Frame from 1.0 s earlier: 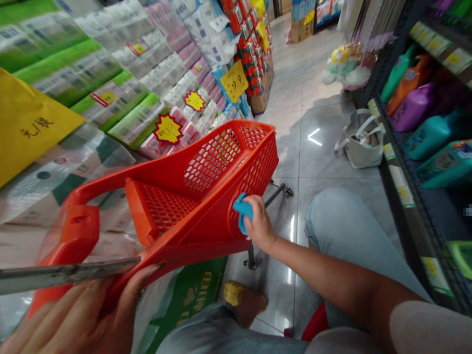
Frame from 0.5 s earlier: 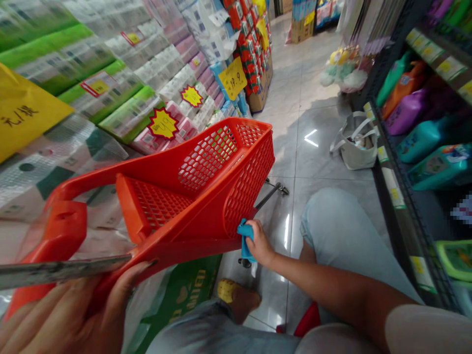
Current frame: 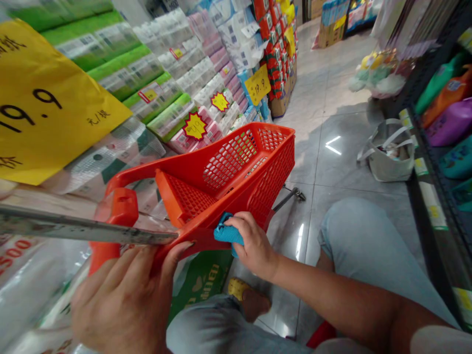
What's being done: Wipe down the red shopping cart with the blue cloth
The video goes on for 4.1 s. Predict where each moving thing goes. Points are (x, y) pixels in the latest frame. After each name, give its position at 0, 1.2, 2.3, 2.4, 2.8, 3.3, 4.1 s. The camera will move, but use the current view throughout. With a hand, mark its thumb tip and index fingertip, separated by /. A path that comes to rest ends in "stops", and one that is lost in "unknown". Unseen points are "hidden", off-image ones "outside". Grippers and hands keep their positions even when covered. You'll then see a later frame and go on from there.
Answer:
red shopping cart: (221, 187) (211, 198) (198, 199) (195, 198) (178, 201) (178, 203) (188, 187)
blue cloth: (228, 233) (233, 244) (229, 234) (230, 227) (228, 236) (252, 233) (261, 189)
left hand: (178, 252)/(163, 261) (155, 269)/(137, 267) (190, 278)/(167, 256) (188, 278)/(165, 256) (181, 269)/(163, 241) (158, 261)/(105, 230) (186, 274)/(158, 248)
right hand: (240, 241)/(228, 225) (237, 248)/(230, 224) (238, 238)/(215, 210) (238, 241)/(215, 210) (244, 238)/(208, 214) (275, 234)/(247, 230) (269, 190)/(241, 182)

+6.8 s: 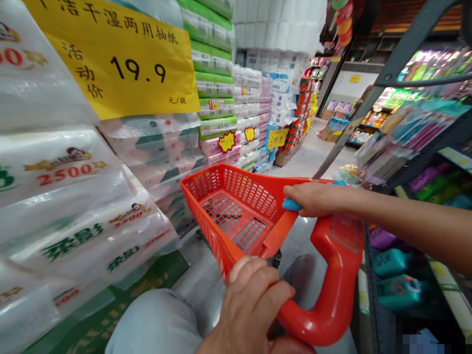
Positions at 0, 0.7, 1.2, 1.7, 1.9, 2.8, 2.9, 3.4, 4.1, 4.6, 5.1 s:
red shopping cart: (265, 224) (263, 213) (265, 205) (269, 200) (267, 201) (256, 197) (253, 192) (245, 190) stops
blue cloth: (294, 205) (348, 225) (316, 231) (302, 215) (329, 204) (293, 209) (276, 213) (294, 188) (271, 232) (281, 201) (269, 216)
left hand: outside/(291, 296) (284, 266)/(265, 226) (273, 226)/(260, 218) (251, 221)/(249, 215) (247, 223)/(249, 216) (249, 221)/(242, 218) (244, 219)/(237, 217) (241, 215)/(233, 212) (238, 215)/(230, 211) (237, 213)/(233, 209) (239, 212)/(235, 208)
right hand: (301, 213)/(288, 207) (343, 235)/(328, 224) (322, 238)/(313, 224) (309, 223)/(299, 211) (326, 213)/(322, 200) (288, 220)/(288, 206) (280, 222)/(279, 208) (294, 193)/(300, 186) (283, 221)/(284, 220) (275, 212)/(279, 200) (265, 223)/(273, 211)

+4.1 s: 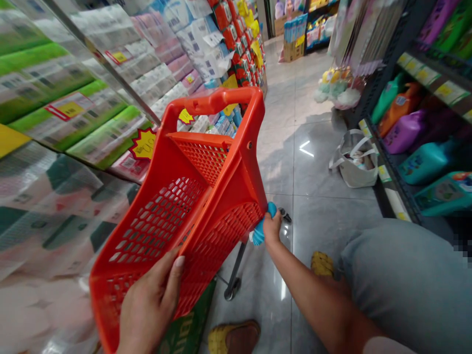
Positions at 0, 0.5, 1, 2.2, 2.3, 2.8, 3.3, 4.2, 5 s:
red shopping cart: (188, 211) (186, 212) (186, 217) (187, 219) (188, 218) (185, 218) (185, 214) (196, 199) (192, 208)
blue cloth: (262, 226) (242, 195) (242, 220) (229, 222) (202, 270) (198, 317) (222, 289) (265, 256) (252, 336)
left hand: (182, 264)/(181, 253) (180, 260)/(183, 249) (181, 259)/(184, 246) (138, 342)/(155, 332) (142, 342)/(158, 337) (170, 326)/(179, 324) (191, 309)/(199, 305) (208, 280)/(208, 261) outside/(243, 316)
right hand: (269, 205)/(271, 200) (242, 215)/(238, 196) (241, 231)/(243, 211) (228, 238)/(233, 219) (207, 277)/(202, 259) (208, 312)/(197, 305) (225, 288)/(226, 267) (266, 257)/(274, 236) unknown

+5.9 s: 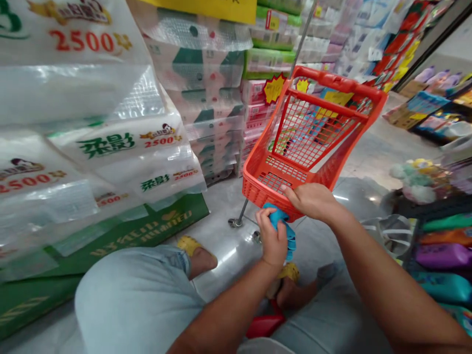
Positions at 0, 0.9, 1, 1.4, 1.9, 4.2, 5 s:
red shopping cart: (306, 148) (303, 155) (302, 155) (294, 170) (289, 183) (290, 176) (289, 178)
blue cloth: (282, 226) (249, 214) (243, 214) (210, 216) (251, 220) (278, 213) (268, 202)
left hand: (276, 223)/(275, 214) (240, 211)/(234, 202) (237, 212)/(230, 202) (203, 210)/(201, 197) (254, 207)/(263, 208) (277, 216)/(274, 209) (258, 204)/(263, 202)
right hand: (284, 193)/(293, 197) (289, 209)/(302, 222) (286, 211)/(300, 224) (275, 232)/(287, 245) (315, 183)/(323, 201) (307, 167)/(311, 186) (305, 168)/(308, 187)

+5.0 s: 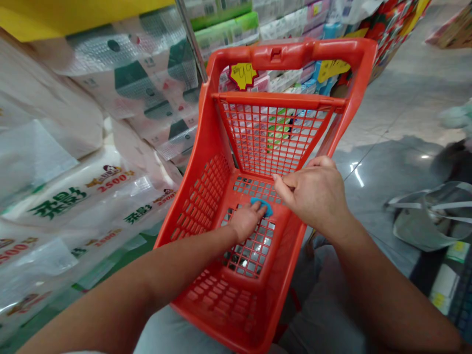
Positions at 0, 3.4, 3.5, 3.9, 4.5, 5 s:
red shopping cart: (258, 192) (254, 197) (250, 198) (246, 198) (253, 211) (249, 219)
blue cloth: (262, 206) (229, 305) (203, 281) (219, 188) (231, 195) (238, 205)
left hand: (250, 211)/(258, 206) (214, 298)/(224, 300) (191, 285)/(197, 286) (210, 187)/(211, 191) (227, 190)/(229, 188) (229, 199)/(234, 182)
right hand: (274, 177)/(286, 197) (273, 185)/(289, 207) (272, 186)/(287, 207) (269, 190)/(284, 208) (282, 192)/(297, 208) (222, 187)/(232, 179)

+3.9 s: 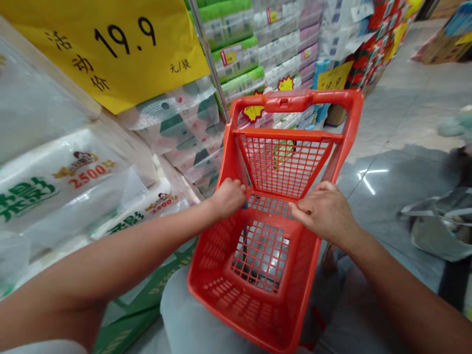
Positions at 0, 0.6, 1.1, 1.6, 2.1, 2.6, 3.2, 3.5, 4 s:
red shopping cart: (271, 211) (278, 222) (279, 228) (272, 216) (267, 213) (266, 216) (268, 213) (273, 215) (271, 215)
blue cloth: (244, 204) (256, 210) (268, 217) (235, 144) (260, 182) (276, 175) (255, 158) (245, 140) (250, 140)
left hand: (237, 204)/(238, 207) (252, 205)/(253, 203) (261, 212)/(263, 199) (232, 208)/(226, 178) (231, 204)/(227, 176) (231, 202)/(228, 175) (227, 205)/(223, 177) (225, 209)/(221, 183) (223, 212)/(218, 185)
right hand: (291, 203)/(305, 218) (301, 205)/(315, 218) (256, 203)/(258, 196) (242, 159)/(234, 146) (251, 191)/(250, 190) (270, 184)/(268, 184) (263, 166)/(257, 166) (258, 147)/(246, 136) (252, 148)/(248, 140)

